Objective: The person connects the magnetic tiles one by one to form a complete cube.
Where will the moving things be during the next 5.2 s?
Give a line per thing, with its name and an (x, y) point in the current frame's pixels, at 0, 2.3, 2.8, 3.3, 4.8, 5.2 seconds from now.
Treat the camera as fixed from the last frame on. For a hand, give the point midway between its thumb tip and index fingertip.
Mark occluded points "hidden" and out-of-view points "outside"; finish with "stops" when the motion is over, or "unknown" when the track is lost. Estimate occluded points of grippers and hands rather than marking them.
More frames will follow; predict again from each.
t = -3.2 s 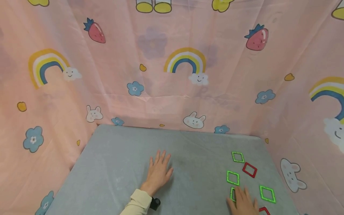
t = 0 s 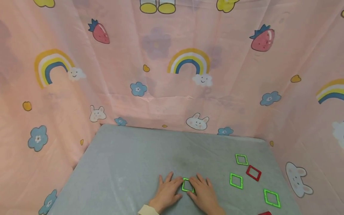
red square magnetic tile: outside outside (252, 210) (238, 204) (212, 194) (209, 192)

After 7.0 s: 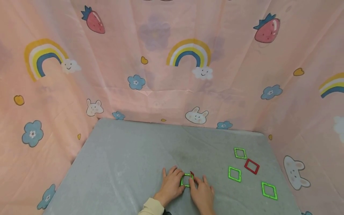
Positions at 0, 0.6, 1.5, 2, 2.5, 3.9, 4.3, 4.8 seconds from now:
green square magnetic tile: (187, 180) (189, 182) (189, 187) (190, 187) (190, 188) (193, 192) stops
red square magnetic tile: (192, 177) (192, 176) (191, 180) (191, 179) (190, 179) (189, 185) stops
green square magnetic tile: (234, 174) (234, 174) (234, 174) (234, 174) (234, 174) (235, 175) (235, 177) (229, 178)
left hand: (189, 179) (194, 172) (194, 175) (193, 176) (192, 178) (192, 185) stops
right hand: (197, 178) (198, 178) (200, 178) (215, 178) (226, 176) (240, 176) (241, 177) (234, 178)

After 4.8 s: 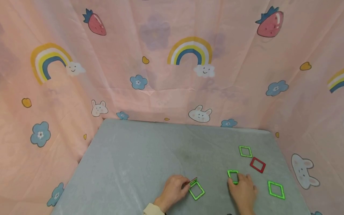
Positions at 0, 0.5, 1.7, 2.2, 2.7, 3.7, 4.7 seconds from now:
green square magnetic tile: (233, 177) (223, 181) (208, 186) (204, 187) (202, 186) (201, 184) (203, 186)
left hand: (195, 183) (195, 183) (195, 183) (196, 183) (196, 183) (196, 182) (206, 181)
right hand: (239, 177) (228, 179) (212, 184) (208, 185) (207, 185) (209, 184) (217, 182)

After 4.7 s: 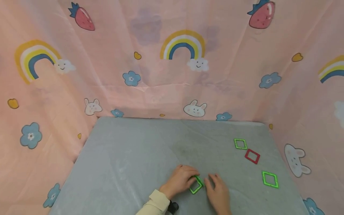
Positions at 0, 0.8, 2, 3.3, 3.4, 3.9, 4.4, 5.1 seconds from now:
green square magnetic tile: (199, 180) (192, 176) stops
green square magnetic tile: (270, 180) (270, 180) (270, 180) (270, 180) (268, 176) (267, 178) (259, 179) (239, 179)
left hand: (202, 175) (193, 173) stops
right hand: (213, 176) (250, 181) (264, 180) (262, 170) (264, 171) (271, 179) (265, 180) (243, 177)

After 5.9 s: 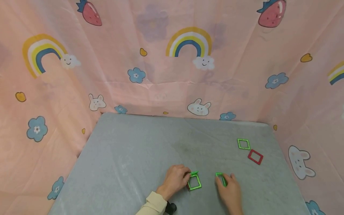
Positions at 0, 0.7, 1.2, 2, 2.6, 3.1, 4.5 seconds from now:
red square magnetic tile: (188, 183) (188, 183) (188, 183) (188, 183) hidden hidden (189, 192)
green square magnetic tile: (221, 179) (207, 179) (203, 179) (200, 179) (200, 178) (199, 179) (197, 180)
right hand: (225, 175) (211, 175) (207, 175) (205, 174) (205, 174) (208, 175) (240, 173)

